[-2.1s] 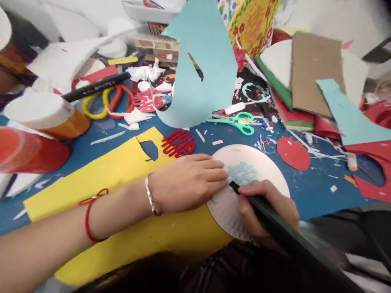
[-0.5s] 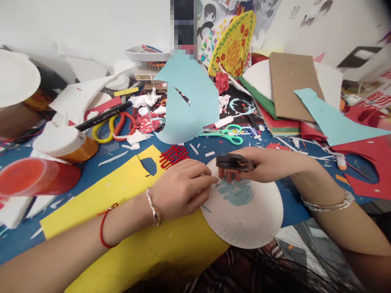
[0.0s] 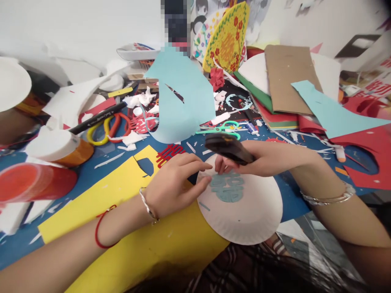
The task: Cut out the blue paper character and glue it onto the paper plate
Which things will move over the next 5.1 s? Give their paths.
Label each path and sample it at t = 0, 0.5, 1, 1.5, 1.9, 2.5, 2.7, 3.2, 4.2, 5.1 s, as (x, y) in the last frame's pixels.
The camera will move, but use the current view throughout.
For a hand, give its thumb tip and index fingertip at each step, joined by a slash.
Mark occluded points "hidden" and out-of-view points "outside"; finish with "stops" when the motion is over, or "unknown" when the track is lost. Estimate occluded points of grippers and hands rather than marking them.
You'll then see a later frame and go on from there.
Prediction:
dark green utility knife: (229, 149) (244, 110) (230, 119) (239, 145) (241, 174) (257, 101) (229, 126) (225, 150) (273, 156) (282, 156)
light blue paper character cutout: (227, 186) (211, 170) (207, 178) (206, 177) (204, 183) (208, 161) (206, 162) (223, 171) (221, 173) (219, 169)
left hand: (209, 177)/(213, 170) (208, 165)/(203, 171) (211, 167)/(205, 173) (208, 170)/(205, 175) unknown
right hand: (230, 171)/(226, 176) (220, 159)/(237, 152) (208, 165)/(228, 155) (211, 165)/(226, 163) (217, 170)/(220, 172) (224, 136)/(241, 140) (217, 158)/(234, 152) (228, 164)/(235, 159) (241, 170)/(228, 169) (235, 191)/(231, 178)

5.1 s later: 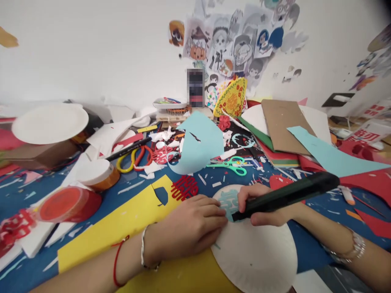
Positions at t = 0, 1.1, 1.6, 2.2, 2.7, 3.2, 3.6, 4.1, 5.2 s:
dark green utility knife: (287, 195) (286, 196) (289, 202) (289, 201) (291, 199) (302, 231) (303, 241) (298, 255) (281, 267)
right hand: (247, 227)/(243, 214) (242, 219)/(241, 214) (243, 222)/(246, 221) (246, 221)/(252, 220) (247, 219)/(254, 219) (245, 213)/(249, 216) (246, 214)/(250, 218) (245, 217)/(252, 225) (246, 225)/(249, 231)

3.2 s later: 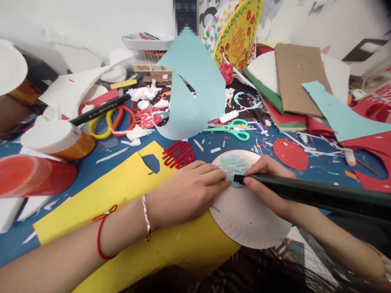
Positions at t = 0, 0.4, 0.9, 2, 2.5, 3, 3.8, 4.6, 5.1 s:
dark green utility knife: (312, 193) (310, 201) (305, 216) (285, 226) (278, 220) (276, 226) (272, 228) (316, 188) (314, 192)
left hand: (223, 193)/(232, 185) (223, 193)/(232, 185) (223, 194)/(232, 186) (223, 194)/(227, 189) (222, 193)/(227, 189) (222, 193)/(223, 192) (222, 194)/(221, 193) (220, 190)/(227, 188) (220, 192)/(227, 187)
right hand: (245, 177)/(250, 180) (246, 178)/(251, 182) (246, 181)/(253, 188) (247, 189)/(250, 194) (245, 189)/(246, 192) (244, 193)/(249, 194) (247, 196)/(250, 210) (244, 182)/(244, 183) (243, 183)/(242, 184)

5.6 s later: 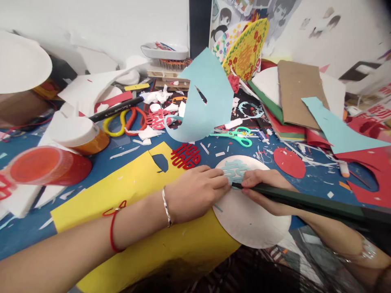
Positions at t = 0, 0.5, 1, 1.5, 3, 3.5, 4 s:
dark green utility knife: (305, 202) (311, 196) (308, 181) (312, 163) (260, 150) (265, 145) (266, 149)
light blue paper character cutout: (235, 172) (235, 173) (235, 174) (237, 174) (221, 151) (226, 146) (229, 150)
left hand: (222, 193)/(229, 188) (221, 194)/(229, 190) (220, 193)/(229, 189) (222, 193)/(229, 190) (225, 156)/(207, 148) unknown
right hand: (245, 190)/(246, 193) (248, 190)/(252, 194) (252, 191)/(254, 193) (275, 174)/(265, 177) (241, 144)/(220, 157) (247, 138)/(224, 150) (247, 142)/(223, 157)

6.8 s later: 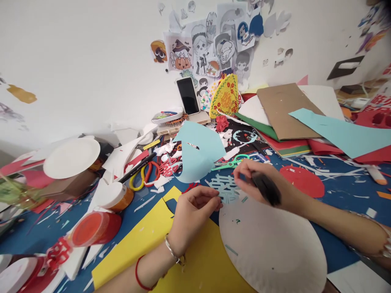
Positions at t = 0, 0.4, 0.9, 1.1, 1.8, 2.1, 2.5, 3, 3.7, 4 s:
dark green utility knife: (266, 188) (262, 159) (291, 176) (286, 182) (280, 179) (281, 181) (283, 183) (280, 181) (278, 175) (293, 196)
light blue paper character cutout: (225, 188) (233, 202) (234, 208) (233, 206) stops
left hand: (222, 197)/(219, 198) (226, 215)/(233, 215) (225, 221)/(233, 226) (226, 219)/(235, 229) (228, 224)/(238, 227) (228, 224)/(242, 224) (229, 226)/(243, 225) (229, 226)/(241, 228) (229, 225)/(242, 228) (230, 224)/(241, 225)
right hand: (238, 188)/(252, 185) (246, 162)/(259, 165) (253, 202)/(251, 200) (249, 214)/(249, 207) (247, 213)/(246, 208) (250, 216)/(249, 212) (253, 218)/(254, 214) (253, 216)/(256, 212) (253, 202)/(253, 198) (244, 205)/(249, 206)

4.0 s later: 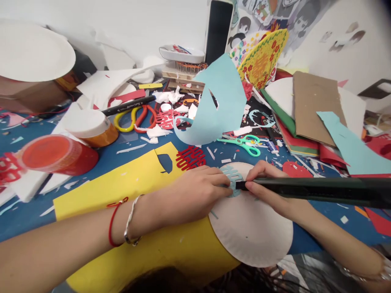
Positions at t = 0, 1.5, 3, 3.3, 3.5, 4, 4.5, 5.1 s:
dark green utility knife: (312, 189) (268, 234) (292, 164) (291, 163) (289, 163) (283, 156) (277, 150) (289, 131)
left hand: (223, 195)/(232, 198) (224, 199)/(228, 199) (225, 195)/(230, 199) (222, 196)/(231, 200) (221, 196)/(231, 201) (220, 196)/(229, 204) (219, 196)/(228, 205) (219, 187)/(240, 194)
right hand: (246, 182)/(251, 185) (241, 206)/(243, 208) (249, 196)/(249, 192) (251, 197)/(250, 193) (251, 195)/(249, 192) (253, 192)/(251, 186) (254, 187)/(250, 180) (266, 161)/(276, 154)

